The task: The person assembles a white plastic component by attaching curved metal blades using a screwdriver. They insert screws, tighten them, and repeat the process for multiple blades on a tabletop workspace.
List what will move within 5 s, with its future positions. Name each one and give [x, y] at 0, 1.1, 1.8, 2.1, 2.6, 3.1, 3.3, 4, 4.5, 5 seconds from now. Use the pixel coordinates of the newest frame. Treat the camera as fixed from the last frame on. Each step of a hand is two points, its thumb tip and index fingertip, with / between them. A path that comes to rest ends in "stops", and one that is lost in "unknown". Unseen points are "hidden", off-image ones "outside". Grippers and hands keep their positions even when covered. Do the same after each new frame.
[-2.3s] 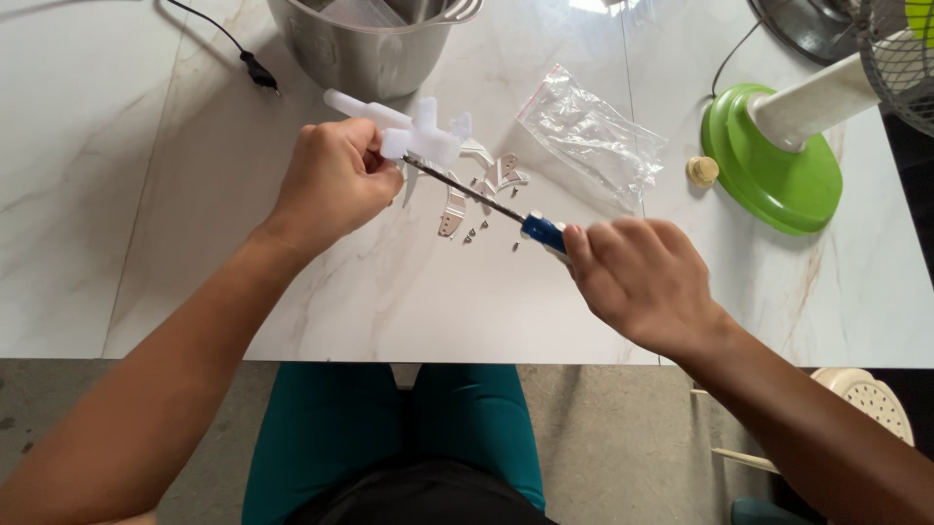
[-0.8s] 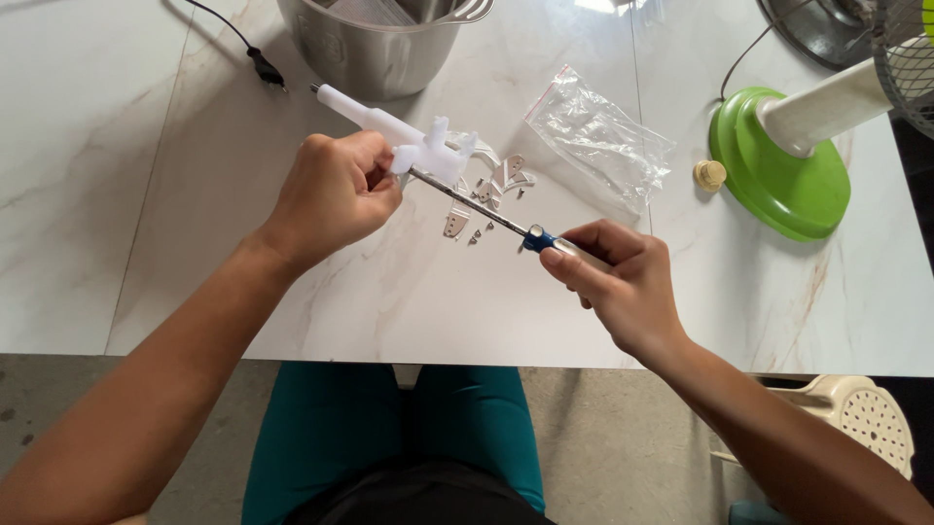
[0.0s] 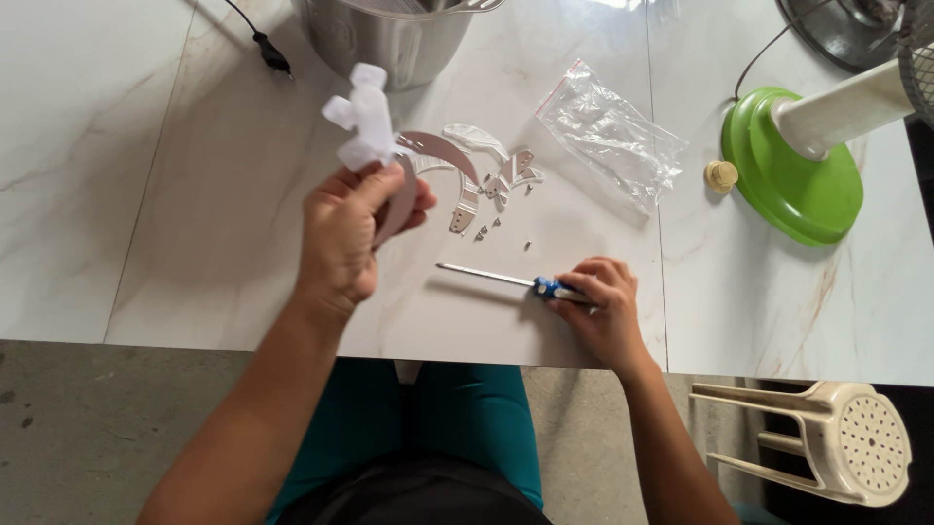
white plastic blade shaft with curved metal blades: [371, 128] [436, 218] [368, 226] [411, 243] [447, 253] [448, 256] [446, 254] [452, 239] [465, 248] [470, 239]
blue-handled screwdriver: [537, 286] [497, 271] stops
small metal screw: [527, 245] [527, 245] [527, 245] [529, 248] [507, 220] [481, 231] [480, 239] [479, 239] [462, 254] [471, 247]
left hand: [393, 169]/[404, 168] [454, 228]/[445, 216] [413, 232]/[396, 206] [444, 248]/[422, 209] [457, 263]/[443, 216] [460, 267]/[441, 219] [454, 271]/[434, 228] [444, 255]/[443, 229] [462, 264]/[449, 246] [469, 250]/[459, 230]
right hand: [551, 304]/[559, 280] [477, 253]/[468, 271] [546, 243]/[542, 233] [540, 246]/[539, 242] [519, 235]/[523, 231] [507, 240]/[505, 235] [501, 251]/[501, 245] [497, 243]/[498, 244] [488, 259]/[482, 254] [502, 258]/[494, 247]

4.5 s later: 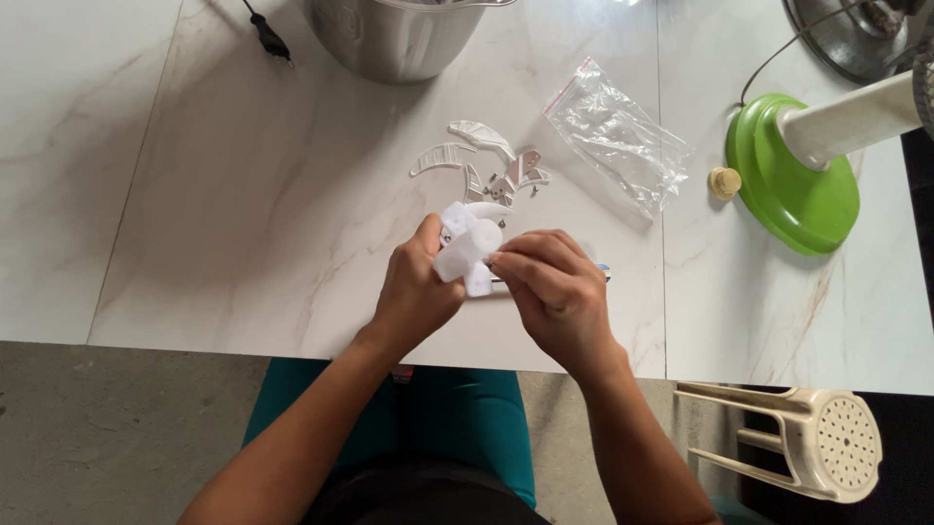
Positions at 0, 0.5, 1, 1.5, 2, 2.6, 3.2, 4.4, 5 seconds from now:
small metal screw: [489, 262] [500, 254] [498, 248] [515, 254] [502, 268] [504, 267] hidden [506, 267] [498, 266]
left hand: [467, 265]/[454, 245] [475, 251]/[466, 230] [473, 259]/[470, 227] [475, 264]/[472, 235] [477, 264]/[463, 238] [473, 262]/[463, 239] [481, 265]/[464, 240] [487, 263]/[469, 236] [475, 262]/[466, 237]
right hand: [498, 262]/[493, 257] [512, 261]/[505, 250] [522, 255]/[504, 242] [523, 256]/[517, 247] [511, 268]/[513, 212] [511, 265]/[532, 202] [508, 267]/[497, 236] [512, 266]/[509, 260] [506, 270]/[509, 268]

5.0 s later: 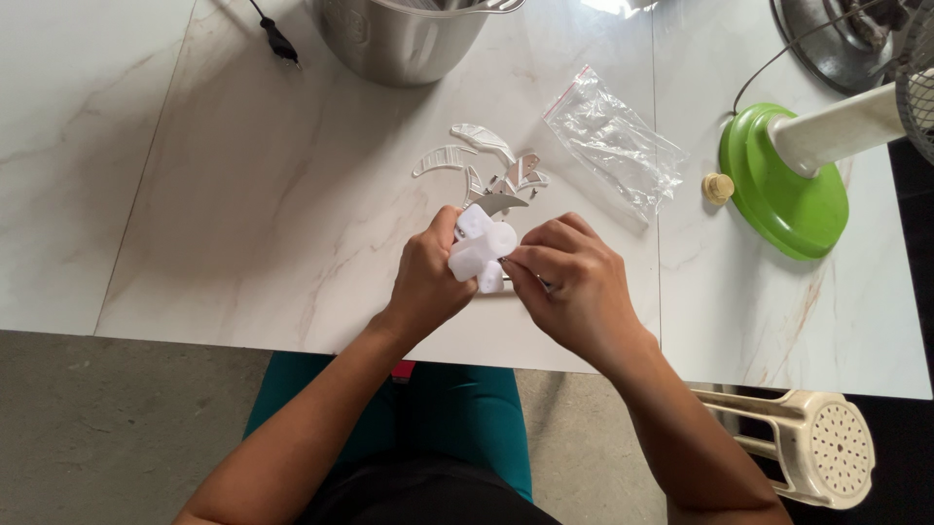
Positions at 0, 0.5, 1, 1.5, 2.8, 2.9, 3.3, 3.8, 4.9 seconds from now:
white plastic blade shaft with curved metal blades: [483, 248] [477, 241] [488, 242] [488, 247] [480, 232] [481, 235] [484, 239] [482, 236] [457, 216]
left hand: [477, 256]/[468, 231] [473, 254]/[459, 233] [474, 253]/[462, 231] [482, 255]/[465, 229] [476, 245]/[461, 231] [475, 246]/[461, 232] [476, 247]/[461, 234] [476, 242]/[460, 231] [453, 232]/[456, 200]
right hand: [508, 263]/[511, 261] [522, 255]/[516, 249] [519, 251]/[517, 245] [517, 250]/[519, 243] [512, 251]/[504, 242] [513, 248]/[506, 240] [514, 248]/[511, 240] [519, 240]/[510, 235] [530, 230]/[524, 204]

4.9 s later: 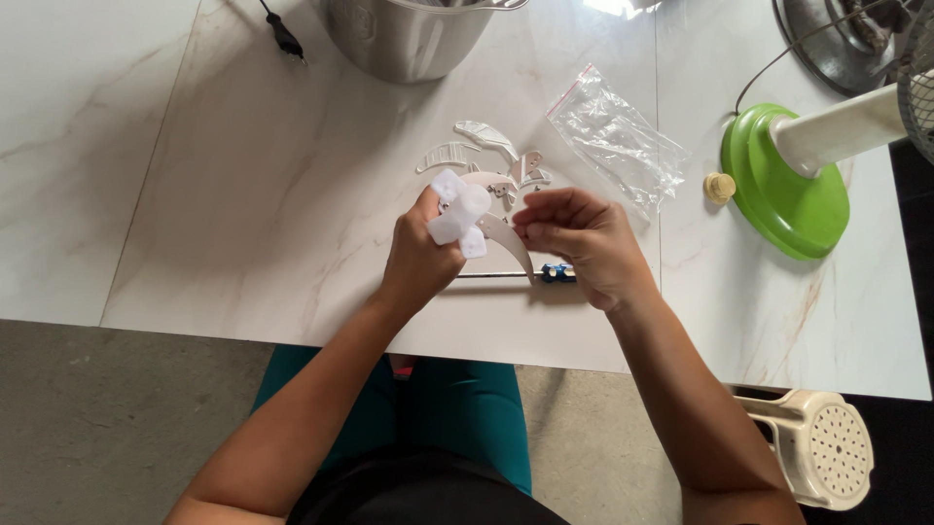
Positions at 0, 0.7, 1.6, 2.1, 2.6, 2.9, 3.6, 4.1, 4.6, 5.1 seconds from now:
white plastic blade shaft with curved metal blades: [460, 213] [426, 215] [449, 218] [447, 217] [445, 209] [447, 210] [454, 208] [461, 194] [443, 181] [280, 117]
left hand: [456, 228]/[459, 196] [453, 225]/[447, 197] [455, 223]/[451, 204] [448, 222]/[443, 206] [446, 223]/[439, 205] [468, 223]/[451, 202] [475, 222]/[458, 198] [478, 214]/[460, 190] [478, 198]/[460, 168] [345, 123]/[318, 103]
right hand: [533, 226]/[527, 200] [565, 212]/[553, 190] [507, 243]/[500, 271] [502, 245]/[497, 273] [526, 201]/[503, 201] [503, 204]/[493, 206] [500, 209]/[490, 204] [527, 201]/[509, 196] [554, 188]/[544, 177] [478, 205]/[474, 196]

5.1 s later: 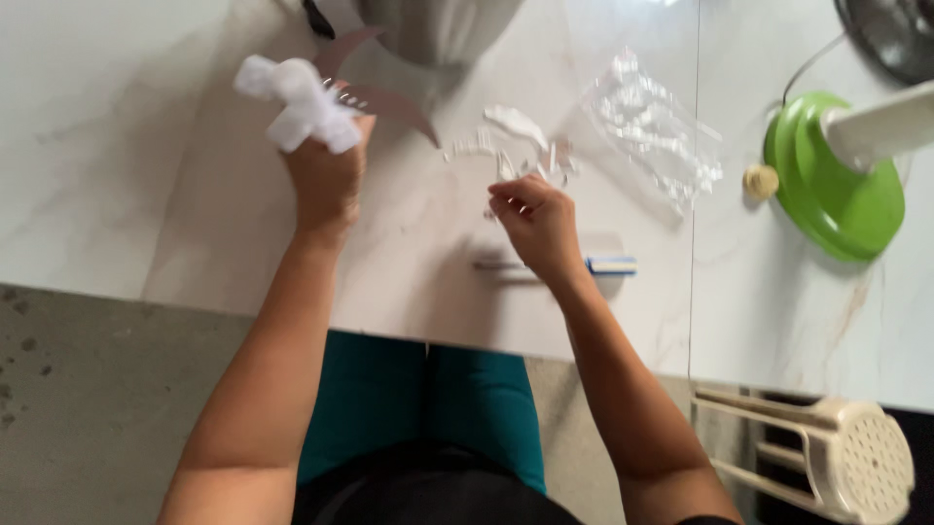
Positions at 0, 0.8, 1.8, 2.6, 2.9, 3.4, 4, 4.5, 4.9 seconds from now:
white plastic blade shaft with curved metal blades: [301, 105] [423, 106] [481, 138] stops
left hand: [365, 113]/[339, 92] [462, 130]/[450, 104] [490, 160]/[488, 120] [507, 156]/[485, 127] [512, 154]/[486, 131] [512, 152]/[484, 125] [504, 156]/[481, 128] stops
right hand: [497, 201]/[493, 192] [499, 136]/[499, 120] [538, 145]/[531, 137] [525, 141]/[511, 139] [518, 142]/[514, 131] [508, 146]/[499, 29] [507, 139]/[512, 80] [511, 137]/[514, 92] [514, 135]/[529, 71]

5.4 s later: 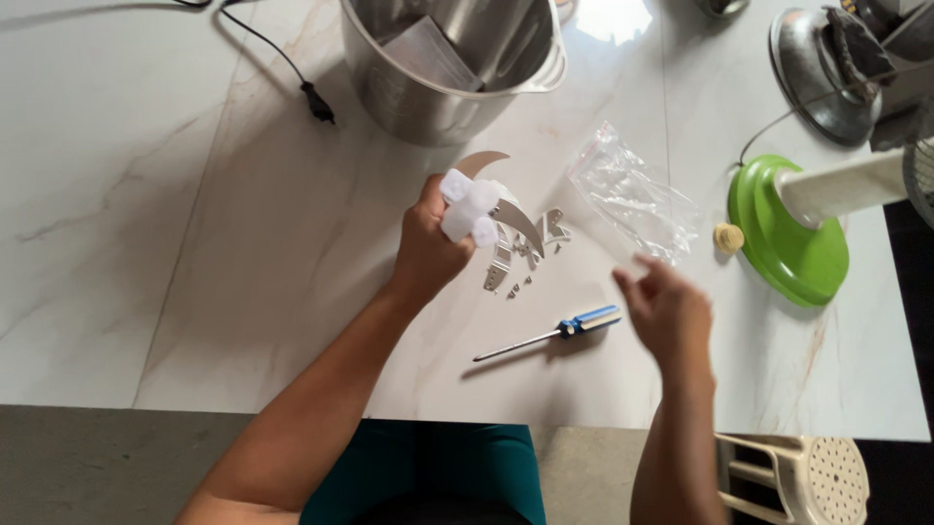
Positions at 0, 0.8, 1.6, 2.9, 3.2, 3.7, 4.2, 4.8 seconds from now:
white plastic blade shaft with curved metal blades: [470, 209] [482, 207] [507, 212] [509, 212] [511, 213] [512, 214] [512, 215] [507, 225]
blue-handled screwdriver: [558, 331] [776, 271] [747, 278] [742, 283] [740, 282] [742, 293] [745, 298] [725, 293]
left hand: [482, 219]/[468, 191] [490, 225]/[489, 195] [497, 229]/[497, 215] [500, 230]/[501, 212] [508, 234]/[504, 212] [518, 239]/[508, 211] [517, 234]/[508, 210] [499, 233]/[496, 206]
right hand: [617, 278]/[634, 261] [784, 271]/[790, 243] [746, 219]/[733, 204] [740, 224]/[726, 206] [738, 227]/[727, 209] [730, 233]/[722, 214] [726, 238]/[718, 216] [723, 246]/[727, 240]

